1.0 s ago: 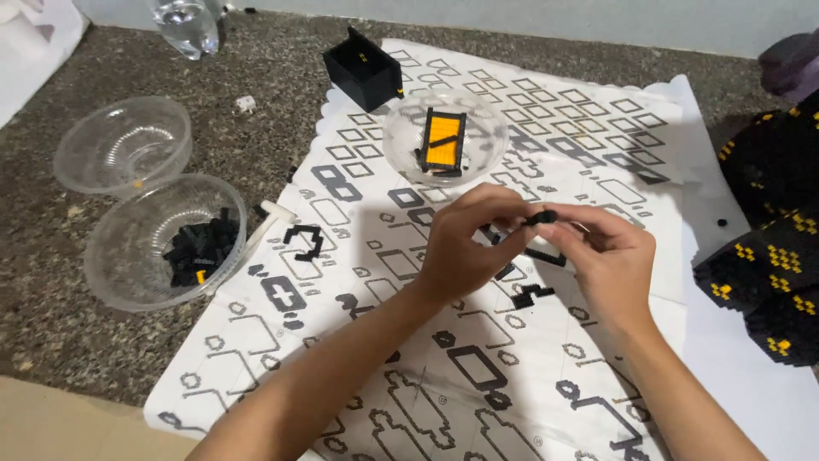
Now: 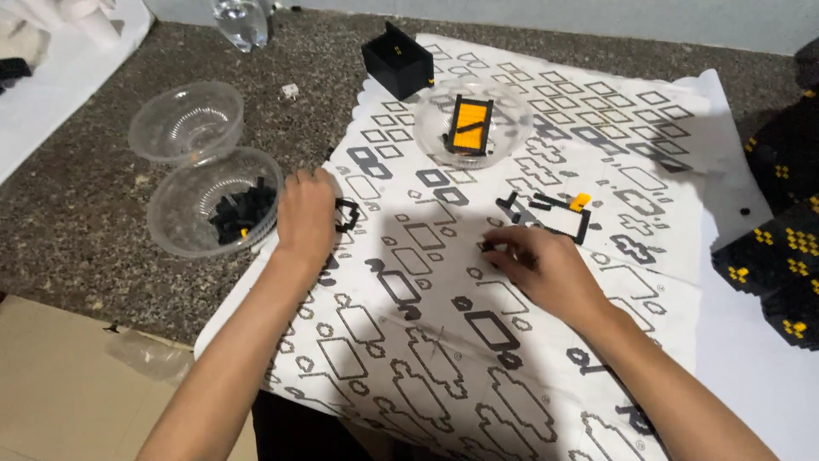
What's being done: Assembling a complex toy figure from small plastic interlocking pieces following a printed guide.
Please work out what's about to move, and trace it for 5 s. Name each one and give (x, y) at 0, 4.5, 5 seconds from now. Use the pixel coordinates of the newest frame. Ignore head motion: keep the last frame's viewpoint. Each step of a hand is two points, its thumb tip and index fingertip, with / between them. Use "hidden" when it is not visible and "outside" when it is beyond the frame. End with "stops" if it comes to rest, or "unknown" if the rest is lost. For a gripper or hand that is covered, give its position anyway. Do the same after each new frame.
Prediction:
small black brick piece: (509, 251) (494, 248) (482, 250)
right hand: (489, 254)/(488, 236) (491, 257)/(486, 238) (483, 255)/(470, 241)

